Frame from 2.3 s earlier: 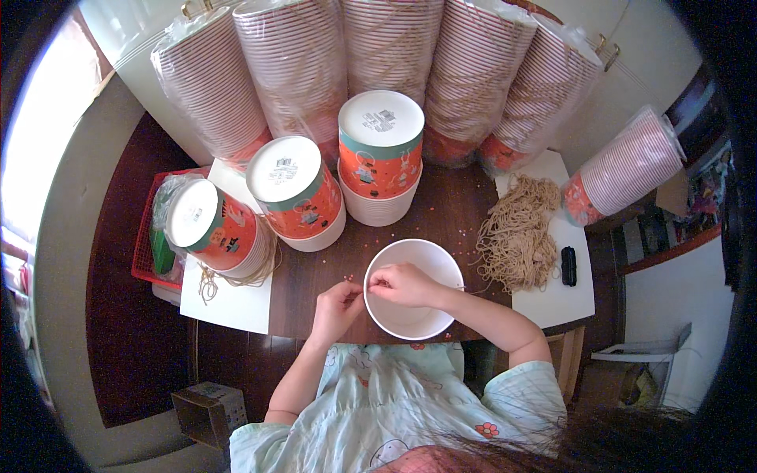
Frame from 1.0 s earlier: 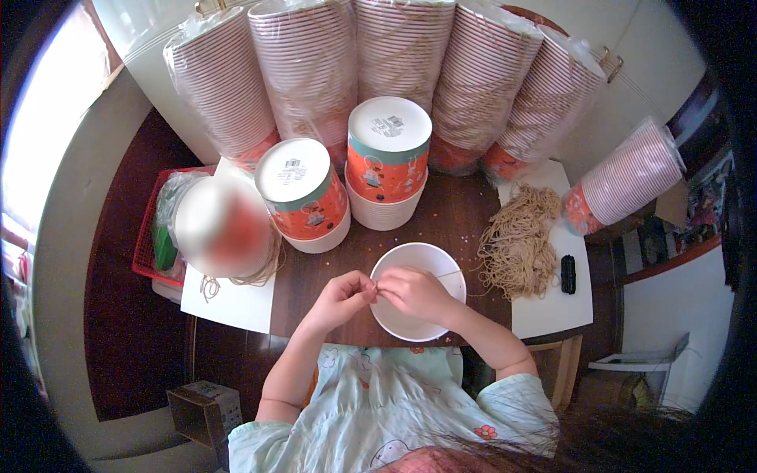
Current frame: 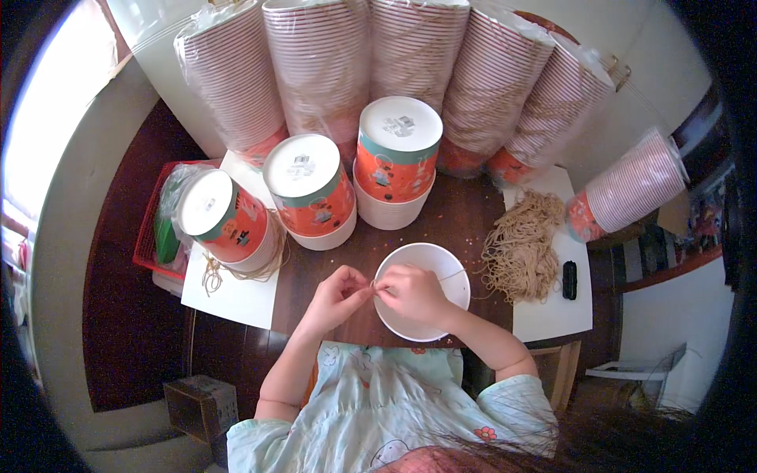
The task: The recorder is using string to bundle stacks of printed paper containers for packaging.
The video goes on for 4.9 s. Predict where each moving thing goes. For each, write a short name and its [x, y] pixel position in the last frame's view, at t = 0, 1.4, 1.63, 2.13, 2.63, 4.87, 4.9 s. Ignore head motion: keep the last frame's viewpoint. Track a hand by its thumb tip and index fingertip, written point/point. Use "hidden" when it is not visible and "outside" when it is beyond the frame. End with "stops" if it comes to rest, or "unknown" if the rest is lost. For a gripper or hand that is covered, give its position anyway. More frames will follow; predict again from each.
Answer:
right hand: [381, 292]/[382, 289] [380, 291]/[382, 286] [379, 292]/[382, 287] [377, 302]/[374, 290] [377, 289]/[380, 286] [375, 287]/[372, 279] [375, 287]/[372, 276]

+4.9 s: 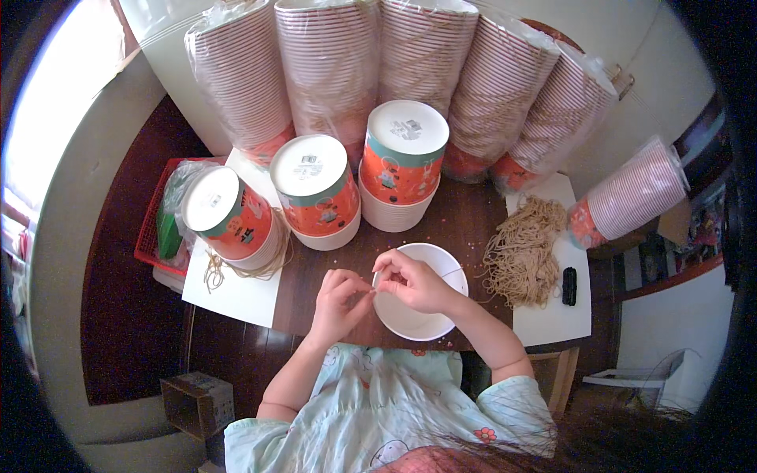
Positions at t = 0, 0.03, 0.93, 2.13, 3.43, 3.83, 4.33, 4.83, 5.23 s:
orange printed paper tub: [420, 292] [420, 292] [421, 291] [421, 291] [437, 274] [438, 275] stops
piece of tan twine: [445, 276] [445, 276] [450, 269] [482, 353] [463, 304] stops
left hand: [369, 297]/[366, 289] [370, 297]/[366, 290] [367, 295]/[367, 290] [396, 259]/[401, 247] [396, 284]/[388, 283] [397, 285]/[389, 286] stops
right hand: [378, 288]/[375, 280] [378, 287]/[376, 277] [390, 297]/[390, 280] [553, 364]/[544, 371] [410, 271]/[411, 269] [408, 272]/[410, 270] [409, 268]/[412, 272] stops

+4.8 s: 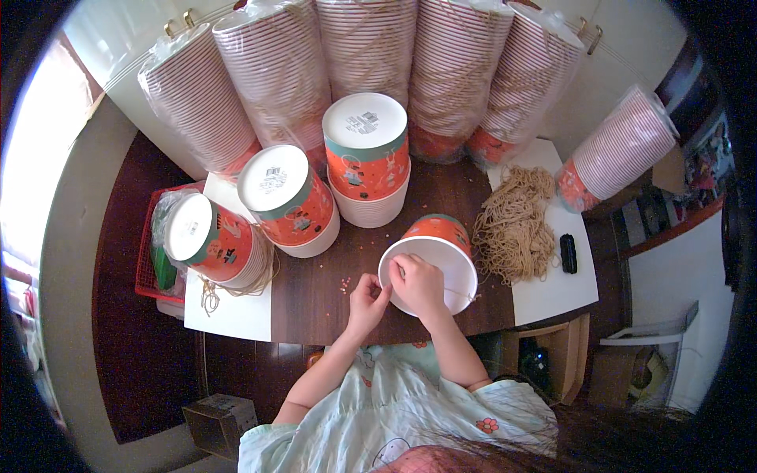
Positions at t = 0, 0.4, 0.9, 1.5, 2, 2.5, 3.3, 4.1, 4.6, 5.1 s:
orange printed paper tub: [429, 266] [430, 266] [431, 267] [433, 266] [432, 267] [432, 268] [434, 267] [417, 265] [410, 281] [408, 289]
piece of tan twine: [455, 292] [455, 291] [455, 293] [457, 294] [456, 294] [456, 295] [459, 293] [443, 256] [437, 268] [428, 276]
left hand: [389, 285]/[382, 285] [389, 285]/[382, 284] [390, 287]/[383, 285] [391, 288]/[384, 286] [391, 288]/[384, 287] [391, 288]/[384, 288] [395, 295]/[387, 290] [376, 299]/[368, 283] [365, 293]/[359, 292] [362, 304]/[355, 302]
right hand: [393, 262]/[398, 268] [393, 265]/[398, 270] [390, 269]/[394, 272] [391, 269]/[395, 268] [393, 268]/[398, 265] [393, 269]/[396, 266] [392, 271]/[394, 267] [389, 292]/[388, 289] [382, 306]/[383, 303] [381, 319]/[381, 315]

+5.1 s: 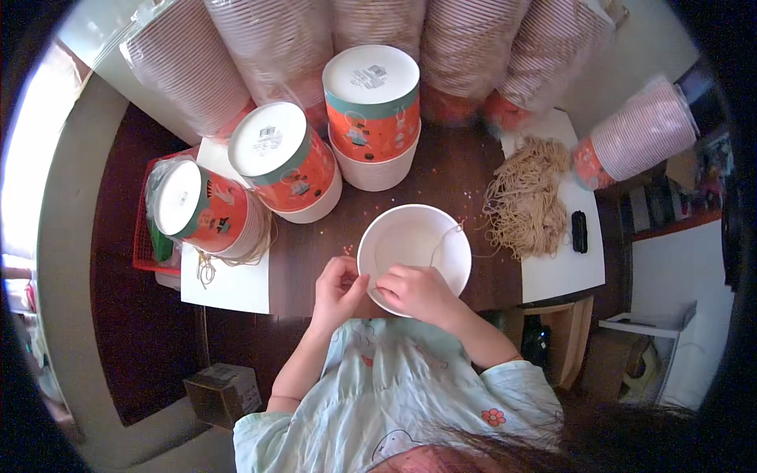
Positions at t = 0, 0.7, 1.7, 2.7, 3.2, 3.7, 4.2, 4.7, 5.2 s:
piece of tan twine: [436, 247] [436, 248] [436, 237] [443, 225] stops
left hand: [365, 275]/[358, 273] [365, 276]/[359, 274] [353, 288]/[351, 287] [379, 271]/[379, 268] [367, 264]/[367, 261] [372, 272]/[368, 266] [366, 282]/[361, 273] [360, 278]/[362, 268] [370, 280]/[368, 271]
right hand: [385, 292]/[385, 288] [383, 293]/[383, 290] [393, 276]/[390, 266] [395, 269]/[392, 263] [396, 284]/[396, 278] [380, 278]/[377, 258] [382, 272]/[387, 258] stops

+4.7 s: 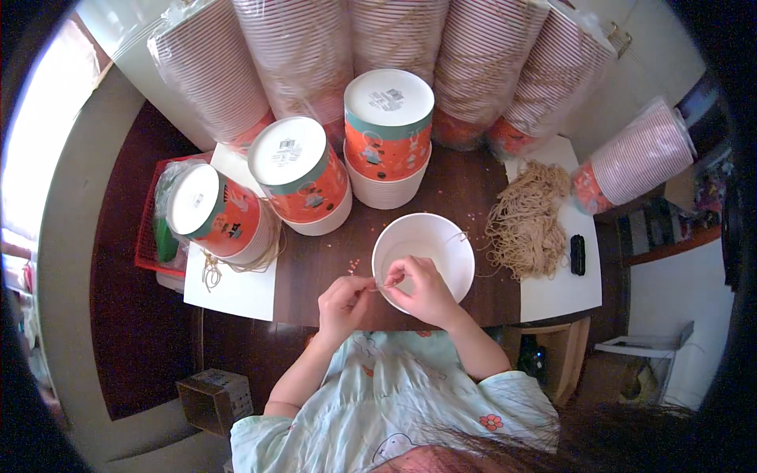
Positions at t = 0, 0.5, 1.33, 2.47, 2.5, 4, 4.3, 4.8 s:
right hand: [388, 287]/[393, 275] [386, 289]/[393, 278] [386, 298]/[389, 289] [390, 285]/[393, 281] [391, 285]/[393, 280] [387, 285]/[390, 284] [382, 284]/[385, 280] [392, 284]/[408, 269]

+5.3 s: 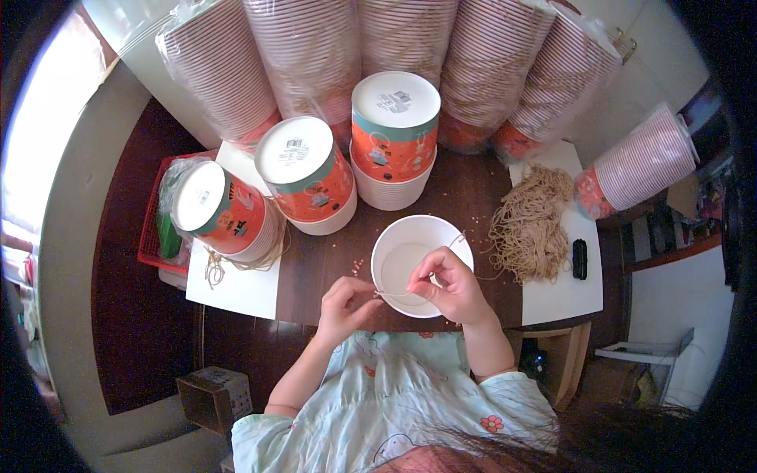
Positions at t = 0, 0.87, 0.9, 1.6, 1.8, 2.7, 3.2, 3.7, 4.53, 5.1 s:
orange printed paper tub: [421, 266] [421, 265] [422, 264] [308, 214] [167, 190] [216, 204] stops
orange printed paper tub: [303, 170] [303, 170] [303, 170] [303, 170] [303, 170] [303, 170] [300, 171] [298, 166] [396, 242] [376, 255]
piece of tan twine: [408, 293] [418, 292] [418, 291] [386, 310] [235, 291] [250, 268] [257, 267] [257, 267] hidden hidden
left hand: [377, 299]/[372, 290] [374, 296]/[373, 292] [374, 295]/[373, 291] [257, 288]/[255, 290] [176, 253]/[173, 261] [202, 231]/[177, 216] [215, 225]/[203, 218] [215, 226]/[205, 219] [328, 242]/[322, 211] [325, 261]/[317, 255]
right hand: [412, 287]/[421, 274] [429, 284]/[444, 275] [427, 286]/[441, 277] [355, 381]/[341, 379] [268, 315]/[260, 309] [265, 279]/[258, 269] [305, 195]/[302, 174] [304, 180]/[305, 166] [455, 227]/[437, 223] [457, 255]/[456, 249]

